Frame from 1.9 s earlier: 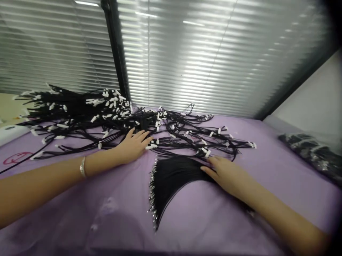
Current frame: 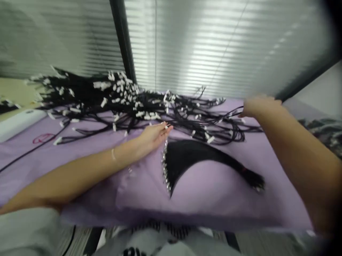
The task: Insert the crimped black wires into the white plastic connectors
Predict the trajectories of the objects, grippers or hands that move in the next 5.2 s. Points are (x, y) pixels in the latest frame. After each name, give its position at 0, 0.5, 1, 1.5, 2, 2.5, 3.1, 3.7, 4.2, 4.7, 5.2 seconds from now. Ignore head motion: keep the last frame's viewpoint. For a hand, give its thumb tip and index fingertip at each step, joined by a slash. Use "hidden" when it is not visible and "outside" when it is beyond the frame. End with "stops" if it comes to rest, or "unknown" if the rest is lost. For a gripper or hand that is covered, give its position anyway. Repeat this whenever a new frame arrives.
white connector with black wires: (167, 127) (161, 124) (168, 126) (166, 138) (162, 135) (168, 138) (167, 145) (165, 155) stops
left hand: (166, 119)/(166, 120) (165, 121)/(163, 123) (170, 125)/(169, 124) (170, 138)/(168, 139) (165, 134)/(165, 135) (171, 139)/(172, 139) (169, 145)/(170, 146) (168, 154)/(172, 155) stops

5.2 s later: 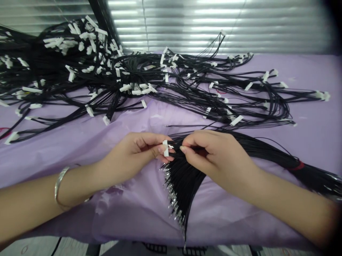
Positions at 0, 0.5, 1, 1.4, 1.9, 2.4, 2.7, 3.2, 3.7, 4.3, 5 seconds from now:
left hand: (171, 149)/(181, 147) (169, 150)/(180, 145) (171, 150)/(182, 146) (170, 150)/(181, 147) (171, 149)/(178, 148) (171, 150)/(180, 146) (170, 150)/(180, 147) (172, 151)/(180, 147) (172, 151)/(181, 149) (171, 152)/(183, 145) (172, 150)/(172, 147)
right hand: (185, 149)/(186, 156) (186, 149)/(185, 156) (186, 151)/(185, 157) (186, 150)/(186, 158) (187, 150)/(187, 158) (186, 149)/(188, 160) (186, 151)/(188, 160) (185, 150)/(185, 159) (185, 151)/(184, 160) (181, 149)/(183, 160) (179, 147)/(179, 154)

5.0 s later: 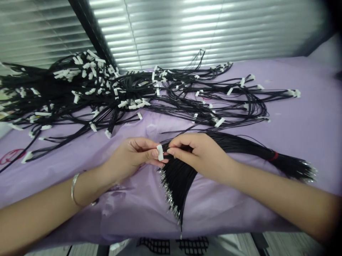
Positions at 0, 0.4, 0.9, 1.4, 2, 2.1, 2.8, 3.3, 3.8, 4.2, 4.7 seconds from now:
white connector with black wires: (160, 152) (163, 152) (157, 145) (156, 146) (155, 146) (156, 146) (157, 149) stops
crimped black wire: hidden hidden hidden hidden (168, 158) (166, 162) (172, 150) stops
left hand: (163, 153)/(164, 150) (166, 153)/(165, 153) (160, 145)/(162, 146) (160, 145)/(161, 144) (160, 145)/(162, 145) (160, 145)/(163, 145) (162, 148)/(166, 147) stops
right hand: (170, 150)/(170, 156) (169, 150)/(170, 156) (174, 147)/(172, 143) (176, 162)/(175, 164) (173, 158)/(166, 158) (171, 160)/(168, 163) (176, 151)/(179, 159) stops

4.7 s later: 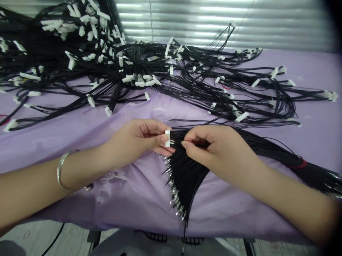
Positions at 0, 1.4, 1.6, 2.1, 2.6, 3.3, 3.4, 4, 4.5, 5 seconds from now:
white connector with black wires: (167, 139) (168, 141) (168, 141) (170, 141) (169, 142) (170, 142) (170, 142) (172, 141) (169, 130) (186, 116)
left hand: (173, 140)/(176, 137) (175, 141)/(178, 139) (175, 142)/(177, 139) (175, 142)/(179, 140) (174, 143)/(179, 140) (174, 144)/(178, 139) (175, 145)/(177, 139) (175, 148)/(174, 141) (175, 135)/(174, 126) (197, 113)/(197, 110)
right hand: (187, 146)/(188, 155) (183, 145)/(183, 154) (184, 145)/(184, 154) (186, 144)/(187, 155) (183, 146)/(184, 155) (182, 146)/(183, 156) (181, 147)/(182, 156) (180, 145)/(178, 151) (192, 143)/(191, 105) (211, 111)/(206, 107)

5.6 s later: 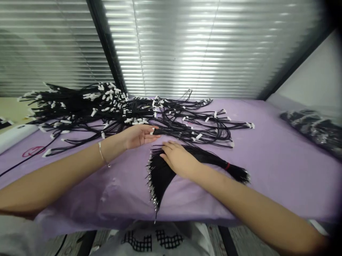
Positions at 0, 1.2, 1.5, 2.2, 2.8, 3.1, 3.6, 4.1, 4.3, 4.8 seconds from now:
white connector with black wires: (152, 132) (148, 151) (151, 153) (152, 154) stops
left hand: (156, 131)/(158, 128) (153, 152)/(156, 148) (154, 155)/(158, 150) (155, 156)/(161, 151) stops
right hand: (162, 154)/(162, 149) (161, 158)/(160, 160) (162, 153)/(161, 155) (164, 155)/(167, 161) (165, 156)/(167, 162) stops

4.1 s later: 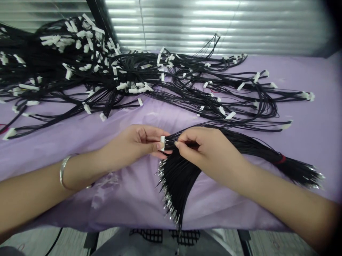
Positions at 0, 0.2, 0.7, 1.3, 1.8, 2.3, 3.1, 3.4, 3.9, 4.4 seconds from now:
white connector with black wires: (162, 143) (162, 143) (163, 144) (162, 144) (163, 144) (164, 145) (162, 144) (157, 128) (158, 135) (159, 136)
crimped black wire: (175, 143) (174, 144) (175, 143) (173, 145) (174, 144) (170, 146) (168, 143) hidden hidden hidden
crimped black wire: hidden hidden hidden hidden hidden hidden hidden hidden (174, 145) (178, 139)
left hand: (169, 145)/(177, 138) (168, 144)/(176, 138) (171, 147)/(176, 141) (169, 148)/(177, 141) (169, 148)/(178, 139) (170, 149)/(179, 141) (170, 145)/(175, 139) (159, 130)/(162, 123) (164, 138)/(169, 129) (165, 140)/(171, 131)
right hand: (179, 144)/(182, 153) (179, 145)/(181, 154) (180, 146)/(182, 154) (178, 145)/(176, 151) (178, 145)/(176, 152) (174, 145)/(172, 150) (172, 142)/(172, 144) (179, 148)/(178, 150) (180, 146)/(174, 147) (183, 141)/(185, 148)

